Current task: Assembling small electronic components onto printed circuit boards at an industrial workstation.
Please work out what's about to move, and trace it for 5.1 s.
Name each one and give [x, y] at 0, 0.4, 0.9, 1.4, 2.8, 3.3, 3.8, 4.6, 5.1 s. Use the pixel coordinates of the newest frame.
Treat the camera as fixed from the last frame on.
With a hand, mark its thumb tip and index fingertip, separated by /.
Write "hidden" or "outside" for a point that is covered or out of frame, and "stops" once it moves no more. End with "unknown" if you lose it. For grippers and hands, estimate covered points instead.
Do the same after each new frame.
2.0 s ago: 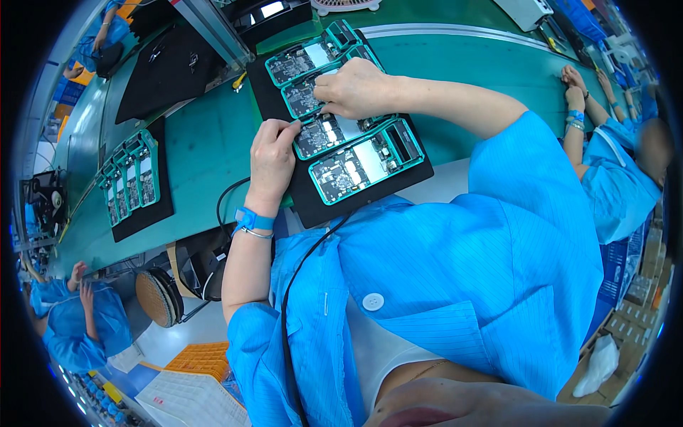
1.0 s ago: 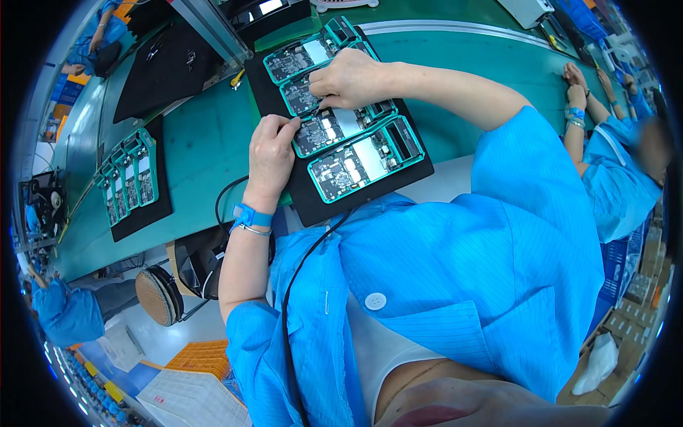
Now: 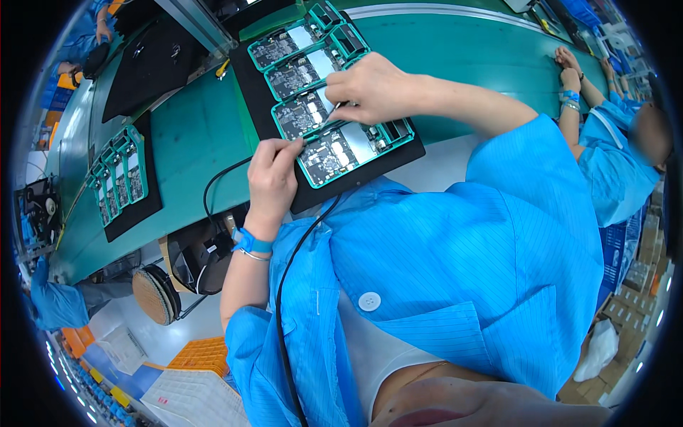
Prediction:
black tray with four green circuit board fixtures: [322, 98] [322, 98] [322, 98] [322, 98] [338, 88] [503, 19] stops
black tray with four green circuit board fixtures: [123, 178] [123, 178] [123, 178] [123, 178] [123, 178] [123, 178] [123, 178] [134, 181] [124, 219]
metal tweezers: [326, 124] [323, 133] [322, 134] [323, 135] hidden hidden hidden [155, 98] [115, 117]
teal pry stick: [302, 142] [311, 145] [310, 144] [311, 145] [298, 161] [187, 201] [132, 227] [117, 260] [106, 296]
left hand: [292, 153]/[300, 141] [297, 162]/[305, 147] [297, 162]/[305, 148] [298, 163]/[306, 148] [323, 177]/[295, 150] [242, 126]/[221, 114] [133, 212]/[138, 223] [137, 230]/[136, 223] [123, 290]/[108, 261]
right hand: [336, 116]/[344, 99] [338, 130]/[344, 115] [337, 130]/[343, 116] [338, 131]/[343, 117] [388, 37]/[389, 38] [506, 30]/[504, 35] outside [150, 115]/[158, 129] [113, 156]/[120, 159]

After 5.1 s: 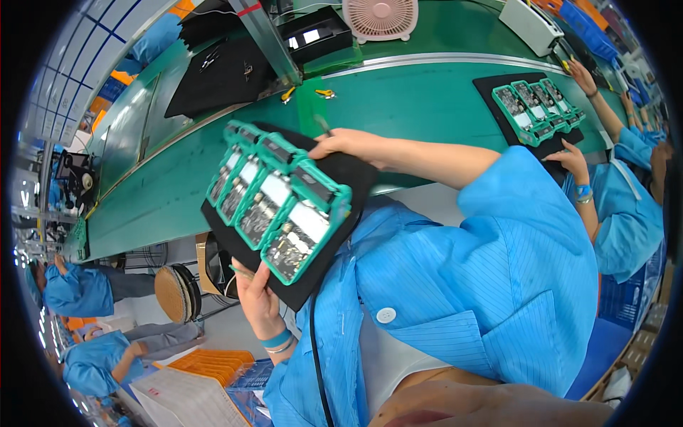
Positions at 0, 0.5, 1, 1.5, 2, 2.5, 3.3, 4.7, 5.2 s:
black tray with four green circuit board fixtures: [283, 205] [303, 201] [309, 184] stops
metal tweezers: [323, 126] [379, 198] [356, 138] [181, 147] [175, 144] [164, 152] [282, 105] [268, 138] [297, 127]
teal pry stick: [235, 269] [249, 217] [139, 146] [164, 100] [161, 101] [167, 125] [190, 187] hidden [221, 194]
bunch of small black flex components: [210, 59] [210, 59] [210, 59] [159, 101] [151, 103] [129, 136] [198, 196] [234, 193] [233, 199]
small black flex component: [248, 70] [248, 70] [248, 70] hidden hidden hidden [279, 110] hidden hidden
left hand: [267, 264]/[245, 238] [263, 236]/[255, 202] [148, 152]/[148, 151] [167, 105]/[166, 97] [159, 105]/[159, 102] [139, 122]/[142, 120] [197, 190]/[205, 189] [228, 195]/[234, 189] [232, 197]/[239, 192]
right hand: [317, 153]/[313, 157] [350, 207]/[343, 193] [338, 138]/[344, 140] [190, 137]/[175, 127] [185, 137]/[184, 133] [180, 144]/[180, 140] [288, 113]/[289, 104] [272, 162]/[272, 153] [298, 139]/[299, 129]

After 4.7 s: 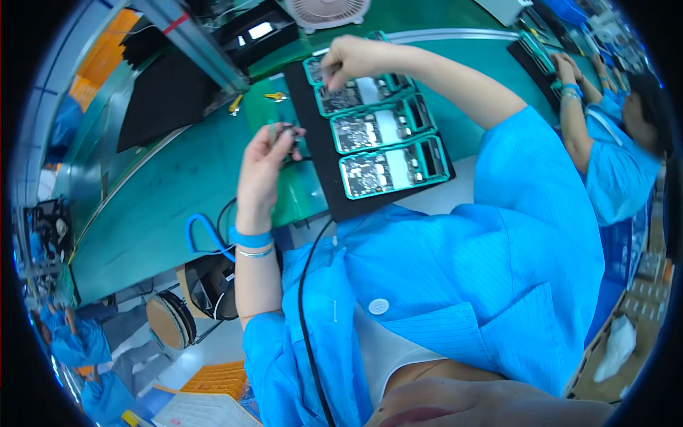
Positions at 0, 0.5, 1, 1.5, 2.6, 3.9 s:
metal tweezers: [329, 70] [346, 67] [337, 72] [320, 111] [356, 108] [435, 130]
teal pry stick: hidden [273, 141] [280, 138] [283, 133] [344, 160] [368, 177]
bunch of small black flex components: [288, 139] [290, 145] [301, 136] [304, 137] hidden hidden
left hand: [291, 134]/[297, 128] [290, 141]/[295, 137] [300, 141]/[302, 132] [304, 136]/[307, 131] [341, 164]/[343, 156] [368, 165]/[366, 162]
right hand: [336, 95]/[333, 87] [348, 79]/[346, 69] [340, 85]/[340, 74] [325, 139]/[324, 130] [364, 112]/[365, 102] [421, 137]/[427, 131]

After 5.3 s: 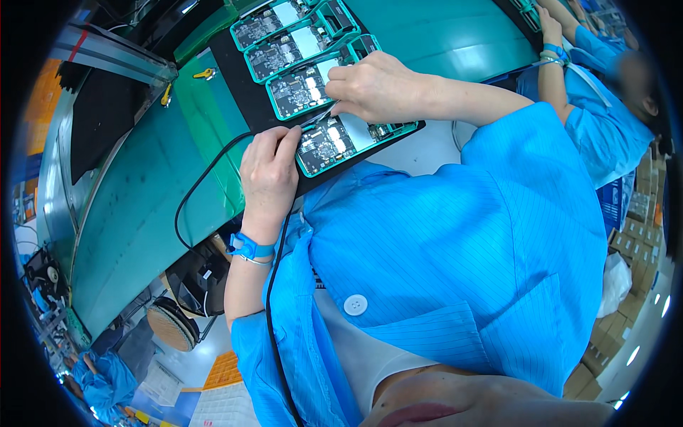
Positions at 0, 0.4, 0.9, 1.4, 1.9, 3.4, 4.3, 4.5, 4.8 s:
metal tweezers: [320, 115] [318, 116] [317, 116] [317, 117] [318, 115] [293, 69] [291, 68] [277, 33] [272, 35]
teal pry stick: [305, 127] [305, 128] [305, 127] [309, 129] [307, 129] [283, 80] [288, 83] [252, 49] [257, 43]
left hand: [290, 148]/[296, 130] [290, 149]/[298, 131] [291, 149]/[298, 130] [293, 149]/[301, 132] [289, 138]/[297, 128] [270, 95]/[278, 84] [267, 89]/[274, 83] [248, 59]/[248, 55] [251, 48]/[251, 44]
right hand: [337, 110]/[341, 96] [335, 115]/[340, 100] [335, 115]/[335, 101] [336, 117]/[336, 102] [333, 108]/[335, 94] [309, 65]/[309, 53] [308, 62]/[309, 50] [295, 35]/[297, 22] [285, 31]/[285, 20]

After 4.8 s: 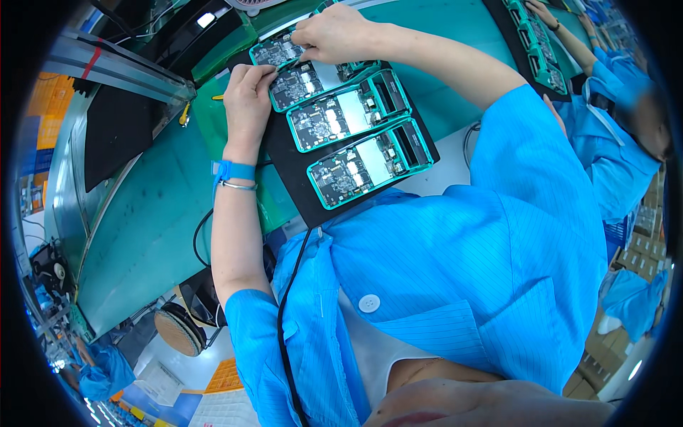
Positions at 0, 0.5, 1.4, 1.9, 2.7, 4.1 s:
metal tweezers: [292, 60] [293, 63] [291, 64] [291, 64] [274, 32] [273, 34]
teal pry stick: [279, 68] [284, 74] [283, 75] [284, 74] [263, 42] hidden
left hand: [272, 73]/[272, 69] [276, 80]/[276, 78] [274, 83]/[275, 81] [275, 83]/[276, 80] [255, 47]/[254, 44] [260, 51]/[260, 49]
right hand: [306, 56]/[306, 45] [307, 57]/[305, 45] [306, 58]/[303, 46] [306, 60]/[309, 49] [293, 21]/[298, 13] [289, 29]/[291, 19]

